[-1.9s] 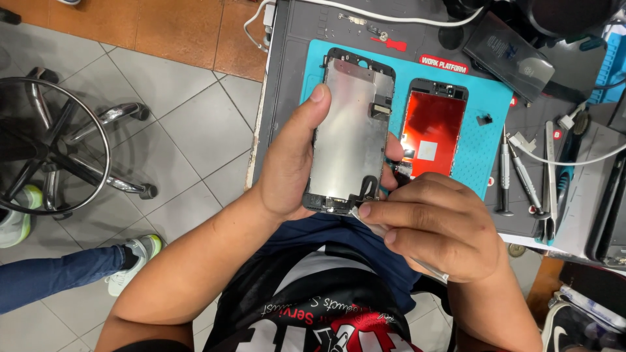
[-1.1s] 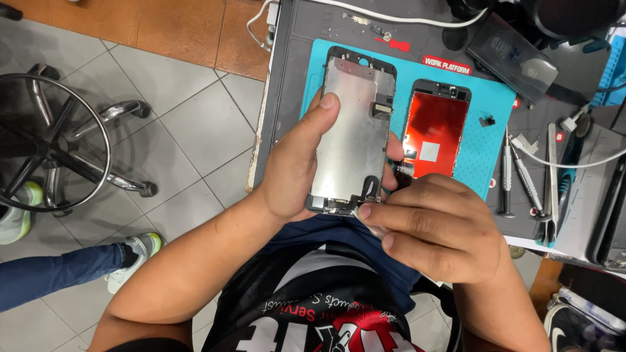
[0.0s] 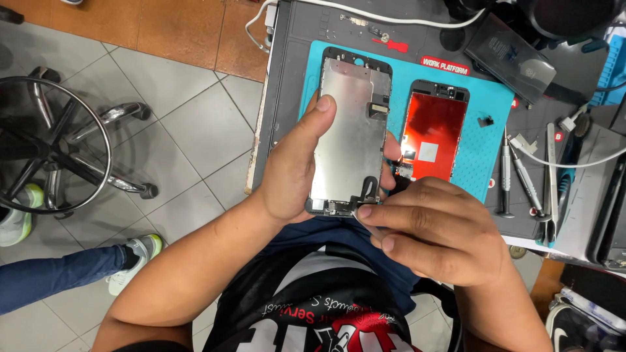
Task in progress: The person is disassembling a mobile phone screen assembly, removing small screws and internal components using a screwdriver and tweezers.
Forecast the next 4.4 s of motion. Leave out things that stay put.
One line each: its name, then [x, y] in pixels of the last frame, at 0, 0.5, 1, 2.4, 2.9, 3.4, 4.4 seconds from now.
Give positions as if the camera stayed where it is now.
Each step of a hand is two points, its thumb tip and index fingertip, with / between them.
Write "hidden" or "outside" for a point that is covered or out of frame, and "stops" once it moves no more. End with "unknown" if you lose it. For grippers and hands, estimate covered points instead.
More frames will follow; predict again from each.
flat metal pry tool: [385, 241] [377, 239] [374, 239] stops
left hand: [331, 99]/[383, 113] [328, 98]/[374, 115] [337, 104]/[378, 101] [350, 131]/[380, 122] [344, 128]/[377, 122] [343, 126]/[375, 118] [346, 125]/[382, 127]
right hand: [383, 239]/[384, 241] [377, 239]/[365, 217] [375, 238]/[365, 218] [374, 238]/[379, 242] [376, 240]/[380, 243] [373, 233]/[373, 234] [375, 239]/[377, 240]

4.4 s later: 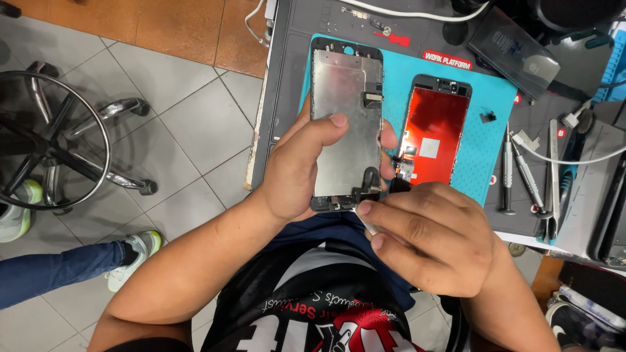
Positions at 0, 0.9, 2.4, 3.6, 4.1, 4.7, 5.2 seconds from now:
left hand: [347, 119]/[383, 122] [345, 120]/[364, 100] [351, 109]/[384, 126] [353, 111]/[371, 107] [349, 104]/[382, 117] [354, 104]/[377, 111] [349, 102]/[379, 104]

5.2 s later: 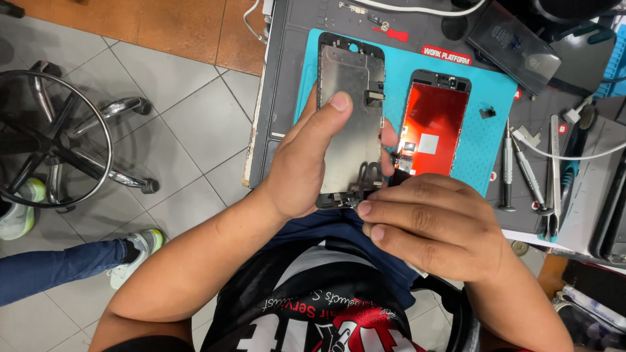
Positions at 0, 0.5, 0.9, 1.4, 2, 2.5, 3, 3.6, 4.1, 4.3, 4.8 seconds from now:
phone screen assembly with silver backplate: [351, 120] [353, 121] [355, 120] [352, 121] [354, 122] [354, 121] [351, 122] [347, 123] [351, 127] [346, 129] [271, 147]
flat metal pry tool: [373, 223] [370, 226] [362, 225] [362, 225] [360, 228] [361, 227] [364, 227] [384, 224] [400, 222] [433, 224] [443, 44]
black home button flex cable: [372, 180] [372, 182] [369, 182] [368, 182] [367, 183] [370, 181] [369, 178] [364, 179] [372, 182] [384, 139] [410, 38]
left hand: [346, 95]/[377, 98] [351, 99]/[378, 112] [350, 93]/[373, 78] [348, 93]/[378, 91] [350, 91]/[388, 122] [345, 92]/[367, 71] [345, 93]/[386, 118] [340, 95]/[390, 121] [346, 99]/[390, 117] [335, 104]/[376, 102] [248, 147]/[289, 102]
right hand: [372, 228]/[377, 230] [372, 235]/[374, 239] [364, 233]/[369, 240] [365, 232]/[370, 238] [362, 233]/[364, 241] [364, 234]/[367, 236] [369, 232]/[377, 238] [411, 213]/[392, 204] [383, 199]/[372, 191] [401, 202]/[392, 192] [431, 53]/[426, 53]

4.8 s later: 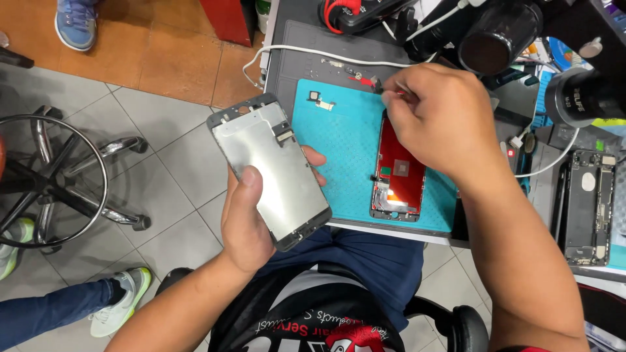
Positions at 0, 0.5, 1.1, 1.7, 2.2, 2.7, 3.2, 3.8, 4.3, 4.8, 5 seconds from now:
phone screen assembly with silver backplate: [270, 172] [270, 170] [279, 170] [302, 180] [341, 222] [343, 226] [331, 199] [336, 195] stops
flat metal pry tool: [404, 90] hidden hidden [397, 225] [437, 188] [441, 194] [460, 210] [484, 218] [486, 240] [459, 205] [451, 194]
left hand: [254, 170]/[284, 136] [257, 172]/[286, 139] [260, 170]/[293, 135] [302, 196]/[325, 156] [264, 236]/[297, 222] [300, 276]/[307, 284] [306, 252]/[320, 255] [304, 260]/[292, 232] [330, 269]/[332, 178] [333, 267]/[335, 191] [314, 274]/[283, 272]
right hand: [395, 96]/[392, 96] [396, 85]/[401, 86] [402, 182]/[395, 169] [363, 235]/[353, 224] [407, 184]/[389, 174] [409, 189]/[402, 166] [449, 210]/[435, 178] [487, 221]/[458, 195] [490, 243]/[461, 216] [465, 208]/[458, 211] [438, 201]/[460, 189]

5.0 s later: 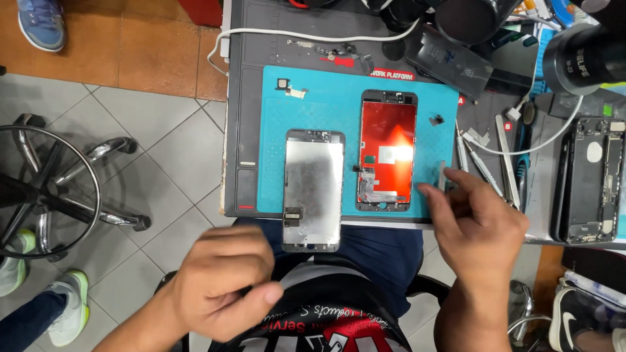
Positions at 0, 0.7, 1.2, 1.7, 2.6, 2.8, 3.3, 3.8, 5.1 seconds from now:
phone screen assembly with silver backplate: [313, 191] [317, 192] [315, 198] [295, 183] [285, 180] [282, 180] [270, 172] [287, 180] [283, 182]
flat metal pry tool: [441, 179] [424, 185] stops
silver precision screwdriver: [462, 156] [462, 156] [471, 164] [435, 232] [476, 172] [458, 171] [454, 179] stops
silver precision screwdriver: [483, 169] [483, 169] [483, 169] [483, 169] [483, 169] [483, 169] [478, 217] [371, 274] [360, 258]
left hand: [283, 289]/[254, 286] [313, 246]/[332, 236] [319, 246]/[334, 239] [310, 242]/[309, 220] [305, 242]/[303, 231] [310, 245]/[301, 222] [302, 238]/[292, 207] [306, 246]/[298, 209] [306, 237]/[304, 217]
right hand: [427, 188]/[451, 173] [475, 173]/[479, 170] [471, 174]/[474, 176] [437, 241]/[444, 230] [475, 183]/[481, 190] [471, 180]/[473, 185] [470, 226]/[479, 216] [373, 279]/[382, 266] [362, 259]/[365, 256]

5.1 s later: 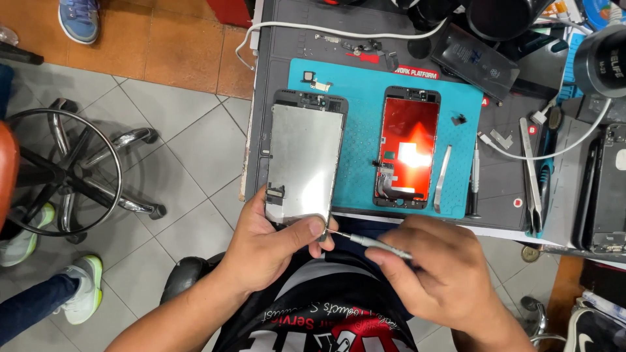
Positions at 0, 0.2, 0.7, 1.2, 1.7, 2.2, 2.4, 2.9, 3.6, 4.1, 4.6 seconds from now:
phone screen assembly with silver backplate: [305, 166] [303, 166] [306, 165] [304, 164] [270, 151] [251, 143] [259, 144] [286, 167] [294, 176] [301, 186] [307, 191]
silver precision screwdriver: [377, 245] [377, 242] [377, 242] [368, 238] [387, 191] [372, 175] [369, 172] [360, 224] [364, 228] [380, 217] [381, 213]
left hand: [322, 224]/[321, 206] [319, 223]/[320, 206] [318, 223]/[318, 201] [312, 222]/[311, 191] [284, 201]/[284, 181] [269, 195]/[272, 190] [278, 197]/[276, 178] [296, 215]/[294, 180] [302, 223]/[301, 186] [304, 229]/[304, 188] [308, 235]/[310, 191]
right hand: [377, 248]/[380, 245] [374, 248]/[379, 243] [370, 249]/[378, 237] [366, 246]/[374, 234] [388, 200]/[387, 189] [381, 183]/[372, 171] [383, 189]/[365, 169] [364, 232]/[369, 228] [372, 235]/[371, 232] [386, 224]/[394, 213] [387, 222]/[397, 209]

